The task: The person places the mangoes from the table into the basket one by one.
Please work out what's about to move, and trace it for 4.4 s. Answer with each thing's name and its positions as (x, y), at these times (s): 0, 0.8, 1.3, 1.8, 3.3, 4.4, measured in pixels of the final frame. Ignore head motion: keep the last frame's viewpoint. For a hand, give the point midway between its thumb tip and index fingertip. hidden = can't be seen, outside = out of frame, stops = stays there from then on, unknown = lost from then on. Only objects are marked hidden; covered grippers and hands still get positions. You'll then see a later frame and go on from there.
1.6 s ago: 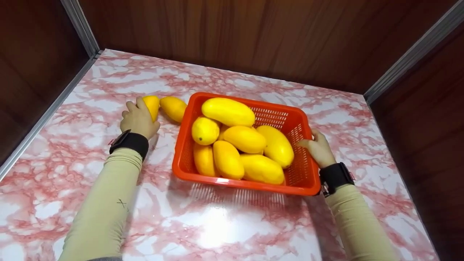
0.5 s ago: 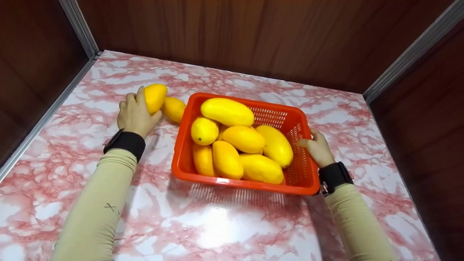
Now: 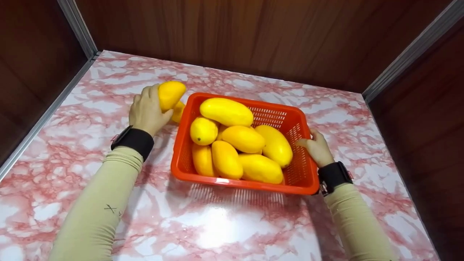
yellow mango: (170, 95) (196, 91) (232, 111) (260, 144) (287, 173) (287, 172)
left hand: (169, 95) (196, 89) (230, 108) (258, 140) (283, 166) (274, 158)

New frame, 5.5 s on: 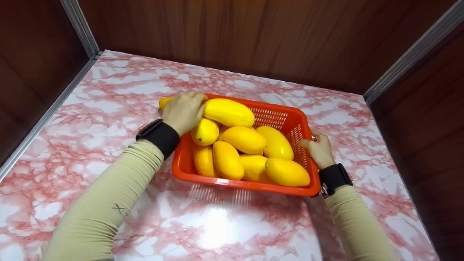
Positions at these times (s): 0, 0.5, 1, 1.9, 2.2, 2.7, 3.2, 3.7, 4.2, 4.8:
yellow mango: (167, 104) (167, 104) (167, 104) (172, 106) (172, 106) (173, 108) (174, 109) stops
left hand: (209, 100) (191, 98) (184, 101) (186, 107) (184, 108) (181, 107) (180, 107) (181, 114) (180, 114) (177, 112)

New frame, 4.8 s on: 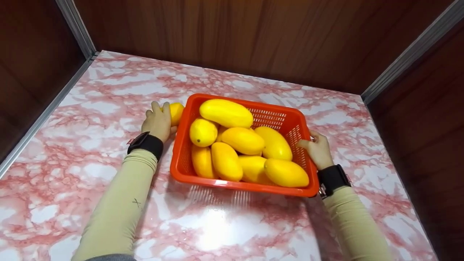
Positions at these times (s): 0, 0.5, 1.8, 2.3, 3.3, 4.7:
yellow mango: (174, 114) (169, 108) (177, 107) (195, 122) (210, 147) (207, 157)
left hand: (175, 113) (171, 109) (182, 105) (200, 119) (212, 145) (211, 155)

